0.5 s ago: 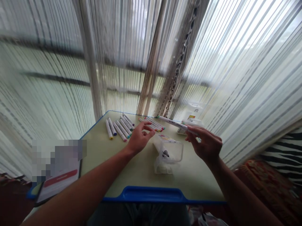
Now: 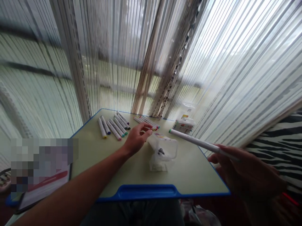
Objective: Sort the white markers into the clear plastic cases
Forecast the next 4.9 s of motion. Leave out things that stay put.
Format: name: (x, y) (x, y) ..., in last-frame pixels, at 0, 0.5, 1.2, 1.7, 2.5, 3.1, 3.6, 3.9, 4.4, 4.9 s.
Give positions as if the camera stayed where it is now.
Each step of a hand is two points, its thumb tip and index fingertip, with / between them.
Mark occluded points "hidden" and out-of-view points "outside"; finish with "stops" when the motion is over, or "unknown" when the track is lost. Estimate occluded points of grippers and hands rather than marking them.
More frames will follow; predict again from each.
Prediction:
white marker with green ends: hidden hidden (171, 156) (165, 152) stops
white marker with orange ends: (140, 122) (140, 122) (140, 122) (140, 122) (140, 122) (140, 122) (140, 122) (143, 127) (153, 117) (158, 125)
left hand: (153, 131)/(153, 129) (153, 134)/(154, 134) (153, 135)/(154, 135) (154, 135)/(154, 136) (151, 135)/(152, 136) (143, 134)/(145, 131) (144, 128)/(147, 124) (147, 128)/(147, 128) (155, 120)/(156, 117) unknown

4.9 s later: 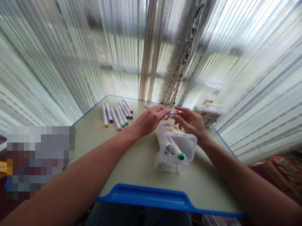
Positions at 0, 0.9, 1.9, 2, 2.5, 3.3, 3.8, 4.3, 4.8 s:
right hand: (175, 116)/(174, 108) (185, 107)/(181, 115) (181, 113)/(179, 110) (180, 114)/(179, 111) (179, 114)/(178, 113) (179, 113)/(178, 112) (180, 112)/(178, 113) (181, 112)/(180, 110) (181, 113)/(180, 109)

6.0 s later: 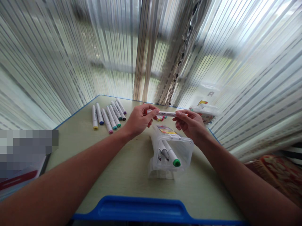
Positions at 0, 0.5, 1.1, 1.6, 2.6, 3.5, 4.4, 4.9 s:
left hand: (160, 111)/(160, 113) (162, 112)/(161, 112) (153, 107)/(157, 108) (157, 109)/(158, 110) (151, 106)/(157, 109) (150, 103)/(157, 106) (155, 109)/(155, 111) (158, 112)/(157, 115)
right hand: (177, 114)/(176, 114) (178, 113)/(177, 112) (180, 111)/(176, 110) (182, 110)/(176, 110) (181, 110)/(175, 110) (184, 108)/(175, 109) (177, 113)/(173, 112) (174, 114)/(172, 116)

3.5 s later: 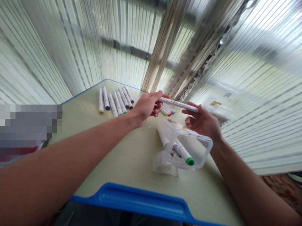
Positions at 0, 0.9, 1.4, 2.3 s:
left hand: (164, 93)/(170, 98) (167, 101)/(166, 103) (170, 104)/(168, 108) (170, 104)/(170, 108)
right hand: (199, 105)/(189, 104) (191, 108)/(186, 108) (188, 109)/(184, 112) (190, 109)/(185, 110)

